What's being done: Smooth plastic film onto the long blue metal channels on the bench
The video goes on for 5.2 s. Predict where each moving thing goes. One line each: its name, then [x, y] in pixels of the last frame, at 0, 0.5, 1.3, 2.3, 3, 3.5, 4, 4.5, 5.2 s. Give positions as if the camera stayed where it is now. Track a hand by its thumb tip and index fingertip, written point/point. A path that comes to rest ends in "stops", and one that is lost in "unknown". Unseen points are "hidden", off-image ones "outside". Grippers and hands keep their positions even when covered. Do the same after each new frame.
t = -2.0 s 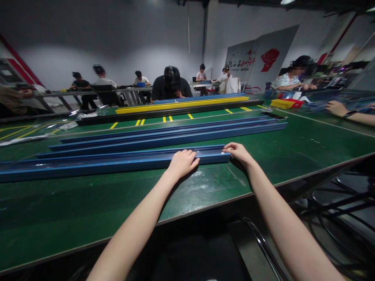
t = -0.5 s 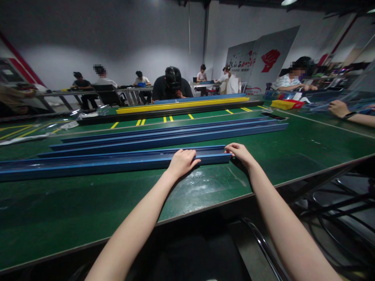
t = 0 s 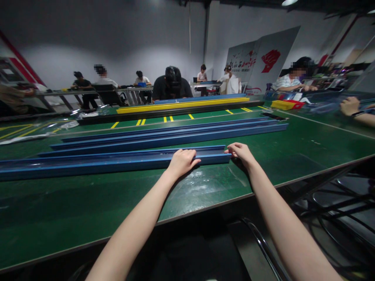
long blue metal channel with clear film: [115, 162] [115, 162] [115, 162] [112, 162] [107, 163] stops
left hand: [200, 161]/[194, 159] [200, 161]/[193, 159] [200, 160]/[193, 158] [199, 160]/[194, 159] [200, 160]/[195, 159] [195, 162]/[188, 160] [193, 162]/[187, 159] [193, 162]/[187, 158] [188, 161]/[182, 157]
right hand: [229, 148]/[228, 148] [229, 147]/[228, 147] [228, 147]/[228, 148] [229, 148]/[227, 149] [224, 144]/[223, 149] [199, 147]/[203, 155] [198, 148]/[201, 154] [197, 149]/[201, 154] [204, 146]/[207, 152]

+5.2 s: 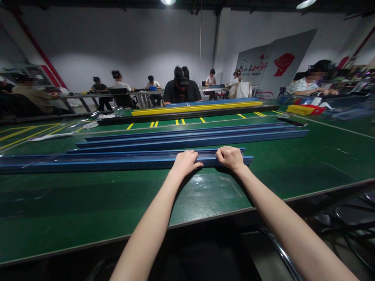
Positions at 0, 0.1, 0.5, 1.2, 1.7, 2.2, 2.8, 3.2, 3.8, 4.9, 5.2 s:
right hand: [218, 150]/[220, 156] [222, 150]/[223, 157] [232, 149]/[233, 156] stops

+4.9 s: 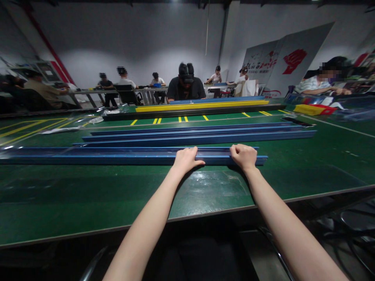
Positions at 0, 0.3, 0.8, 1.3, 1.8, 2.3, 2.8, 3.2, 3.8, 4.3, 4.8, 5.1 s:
long blue metal channel with clear film: [134, 157] [134, 157] [134, 157] [134, 157] [135, 157] [147, 157] [147, 157] [147, 157] [148, 157] [150, 156] [157, 156] [157, 156]
right hand: [233, 146]/[235, 154] [233, 146]/[235, 154] [234, 145]/[235, 153] [214, 147]/[215, 154] [214, 147]/[215, 154] [233, 145]/[234, 153] [235, 145]/[235, 153] [232, 146]/[234, 153] [215, 149]/[218, 155] [217, 147]/[220, 155] [229, 147]/[231, 155] [230, 145]/[232, 153]

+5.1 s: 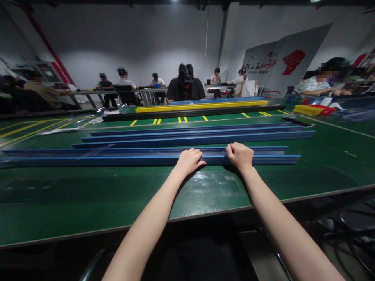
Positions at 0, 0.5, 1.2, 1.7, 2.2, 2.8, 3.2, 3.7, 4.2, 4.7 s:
right hand: [229, 146]/[231, 154] [217, 150]/[218, 155] [217, 150]/[219, 155] [217, 150]/[218, 155] [217, 149]/[219, 154] [217, 150]/[220, 155] [215, 150]/[217, 155] [210, 151]/[212, 156] [211, 149]/[214, 155] [215, 148]/[216, 155]

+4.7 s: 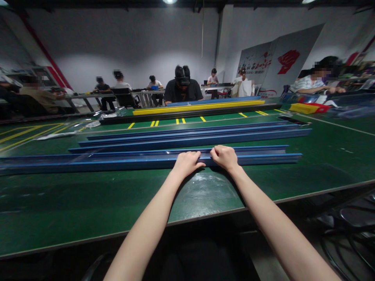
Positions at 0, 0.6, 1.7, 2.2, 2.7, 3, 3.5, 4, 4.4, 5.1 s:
long blue metal channel with clear film: [158, 160] [167, 160] [169, 160] [172, 160] stops
right hand: [213, 149]/[215, 156] [227, 148]/[229, 156] [216, 149]/[219, 156] [224, 147]/[227, 156] [218, 148]/[221, 155] [218, 148]/[221, 156] [212, 153]/[214, 157] stops

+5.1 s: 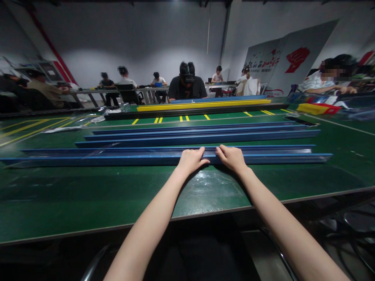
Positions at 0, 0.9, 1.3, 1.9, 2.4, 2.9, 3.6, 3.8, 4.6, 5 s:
long blue metal channel with clear film: [176, 157] [176, 157] [178, 157] [182, 157] [189, 156] [187, 156] [187, 156] [188, 157] [193, 156] [193, 156]
right hand: [216, 149]/[220, 154] [211, 154]/[216, 156] [211, 148]/[216, 154] [220, 145]/[222, 153] [234, 143]/[236, 152] [234, 143]/[236, 152] [217, 148]/[220, 154] [218, 147]/[221, 153] [229, 145]/[232, 153] [218, 150]/[221, 157]

